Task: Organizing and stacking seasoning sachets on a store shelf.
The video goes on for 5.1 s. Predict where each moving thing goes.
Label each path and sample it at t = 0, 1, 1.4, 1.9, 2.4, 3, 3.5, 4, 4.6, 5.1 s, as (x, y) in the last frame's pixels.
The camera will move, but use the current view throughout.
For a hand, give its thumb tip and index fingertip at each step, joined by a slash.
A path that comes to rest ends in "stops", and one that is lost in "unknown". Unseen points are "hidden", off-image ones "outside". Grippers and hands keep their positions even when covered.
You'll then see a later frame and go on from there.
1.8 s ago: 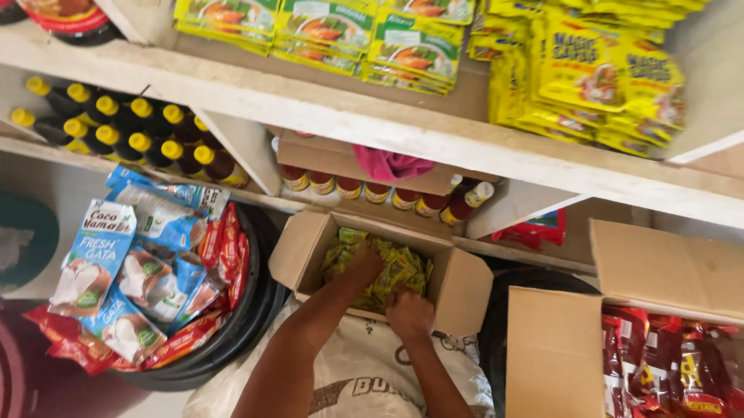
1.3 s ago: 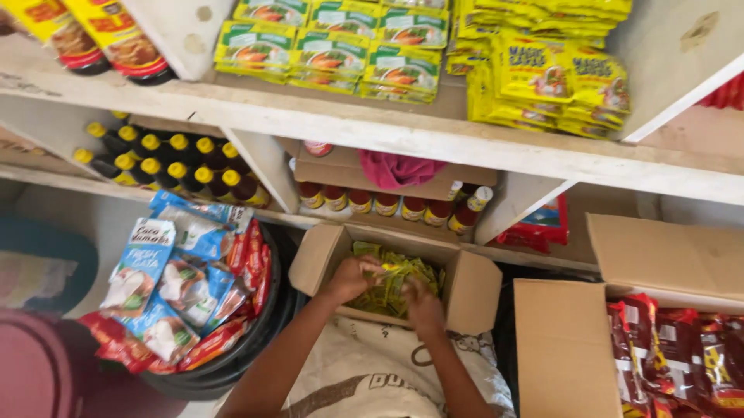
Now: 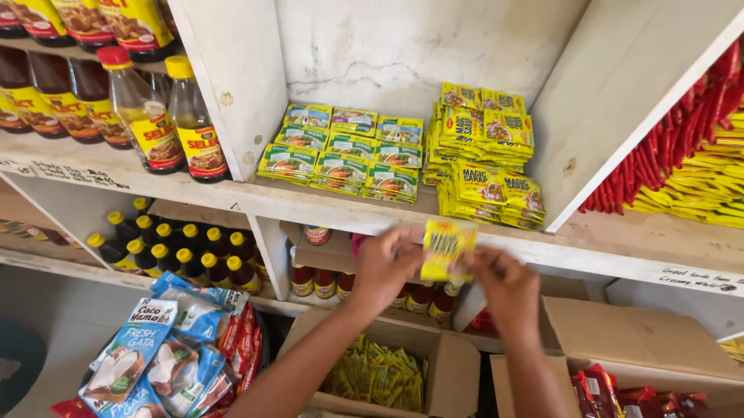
yellow Magic Sarap sachet: (448, 251) (483, 171) (485, 186) stops
left hand: (428, 253)/(422, 237) (468, 169)/(457, 160) (462, 163)/(449, 156) (394, 325)/(393, 325) (346, 362)/(343, 367) (353, 375)/(353, 369) (354, 374)/(355, 371) (359, 361)/(366, 358) (380, 376)/(379, 372) (374, 366)/(371, 368)
right hand: (471, 258)/(475, 257) (497, 176)/(504, 173) (520, 171)/(525, 163) (406, 335)/(408, 325) (396, 401)/(397, 387) (391, 385)/(393, 383) (392, 385)/(396, 380) (381, 379)/(395, 378) (398, 380)/(393, 371) (388, 382)/(388, 384)

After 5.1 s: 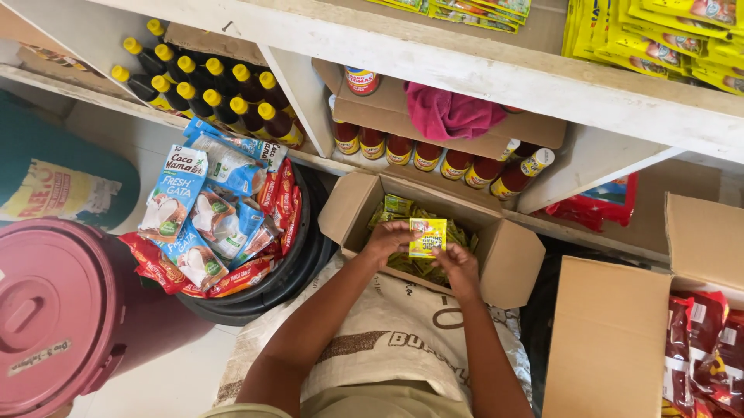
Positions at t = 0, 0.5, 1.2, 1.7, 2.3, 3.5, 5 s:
yellow Magic Sarap sachet: (427, 237) (432, 246) (459, 212) (629, 94) outside outside hidden
left hand: (420, 233)/(416, 233) (428, 241)/(428, 234) (436, 213)/(442, 215) (592, 109)/(584, 88) outside outside (386, 230)/(386, 228)
right hand: (433, 250)/(433, 250) (445, 240)/(446, 242) (480, 221)/(478, 213) (672, 116)/(667, 113) outside outside (433, 264)/(430, 257)

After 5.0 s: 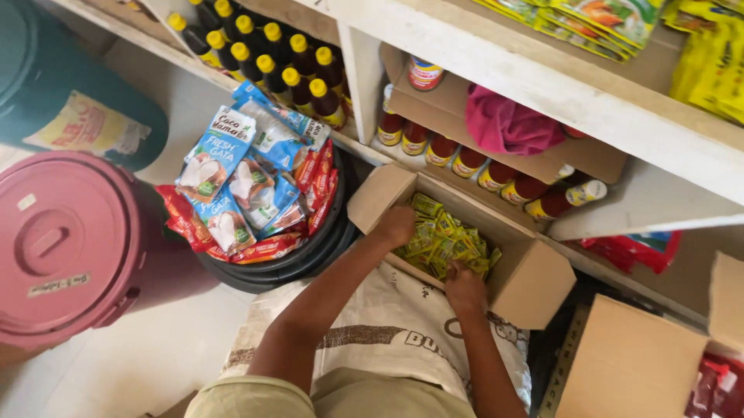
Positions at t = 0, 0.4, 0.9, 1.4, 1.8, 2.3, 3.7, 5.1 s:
left hand: (408, 226)/(408, 224) (406, 244)/(404, 236) (407, 247)/(404, 238) (409, 245)/(407, 238) (410, 245)/(410, 238) (410, 247)/(411, 239) (439, 235)/(441, 233) (453, 268)/(457, 251)
right hand: (451, 270)/(448, 262) (447, 268)/(448, 265) (447, 269)/(447, 265) (447, 269)/(447, 265) (446, 267)/(446, 263) (448, 267)/(448, 264) (464, 262)/(465, 257) (463, 266)/(464, 261)

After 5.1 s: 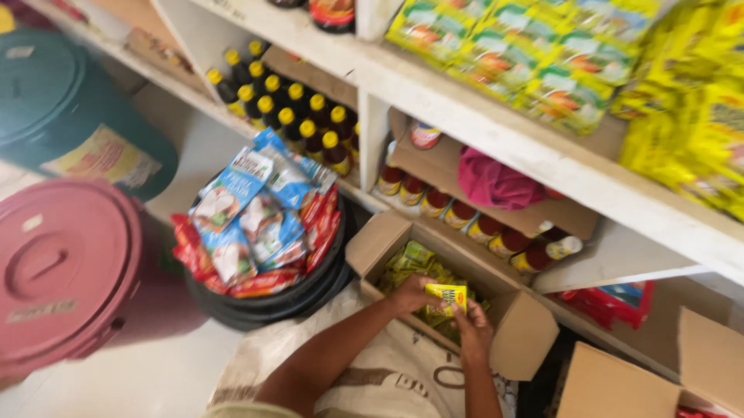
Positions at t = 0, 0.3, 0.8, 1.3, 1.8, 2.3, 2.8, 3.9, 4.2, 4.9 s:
yellow Magic Sarap sachet: (446, 300) (466, 284) (502, 263) (597, 230) outside outside outside stops
left hand: (444, 306)/(449, 291) (462, 288)/(460, 287) (482, 267)/(485, 262) (567, 233)/(564, 226) outside/(732, 81) (742, 90)/(709, 95) (673, 161)/(656, 128) (427, 285)/(429, 280) (442, 312)/(458, 305) (431, 273)/(431, 271)
right hand: (454, 305)/(454, 301) (477, 293)/(476, 289) (515, 284)/(514, 278) (618, 257)/(614, 251) outside outside (736, 238)/outside (455, 322)/(454, 315) stops

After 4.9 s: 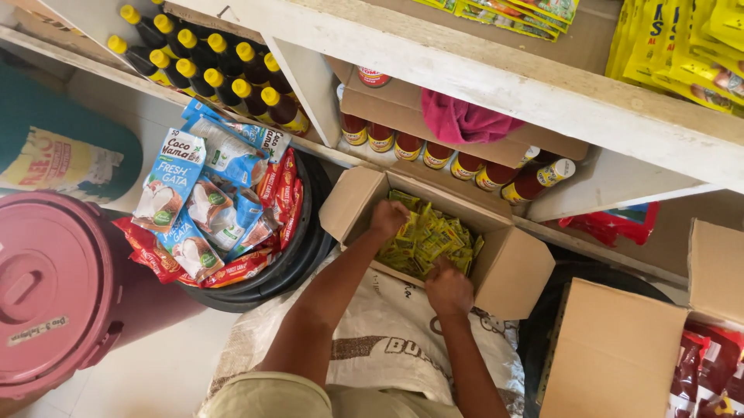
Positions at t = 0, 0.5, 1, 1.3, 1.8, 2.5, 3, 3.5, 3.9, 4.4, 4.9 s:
yellow Magic Sarap sachet: hidden (424, 234) (434, 229) (433, 243) (435, 237) outside outside outside outside outside outside
left hand: (411, 215)/(410, 213) (414, 223)/(420, 205) (428, 237)/(429, 240) (430, 249)/(432, 242) (419, 235)/(421, 236) (730, 63)/(713, 52) outside outside outside outside outside
right hand: (436, 267)/(435, 263) (459, 239)/(439, 240) (440, 243)/(441, 241) (445, 248)/(442, 247) (451, 239)/(446, 243) outside outside outside outside outside outside

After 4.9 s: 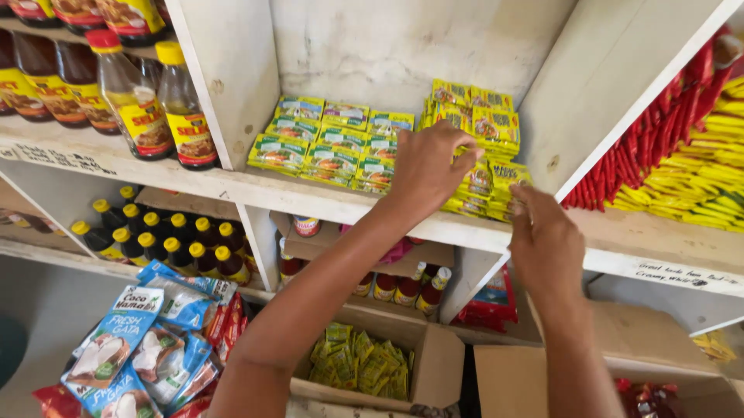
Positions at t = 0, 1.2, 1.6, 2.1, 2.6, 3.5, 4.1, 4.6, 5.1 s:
yellow Magic Sarap sachet: hidden hidden hidden (369, 348) (373, 350) (404, 303) (491, 149) (476, 167) (476, 166)
left hand: (475, 159)/(468, 157) (381, 373)/(383, 362) (379, 365)/(368, 369) (340, 338)/(351, 342) (366, 353)/(369, 355) (385, 314)/(387, 307) (470, 140)/(458, 128) (462, 161)/(454, 158) (459, 162)/(454, 160)
right hand: (518, 207)/(515, 188) (386, 396)/(386, 396) (382, 396)/(383, 396) (399, 346)/(382, 353) (380, 350)/(381, 354) (424, 312)/(423, 306) (511, 154)/(513, 156) (495, 174)/(499, 172) (494, 173)/(498, 171)

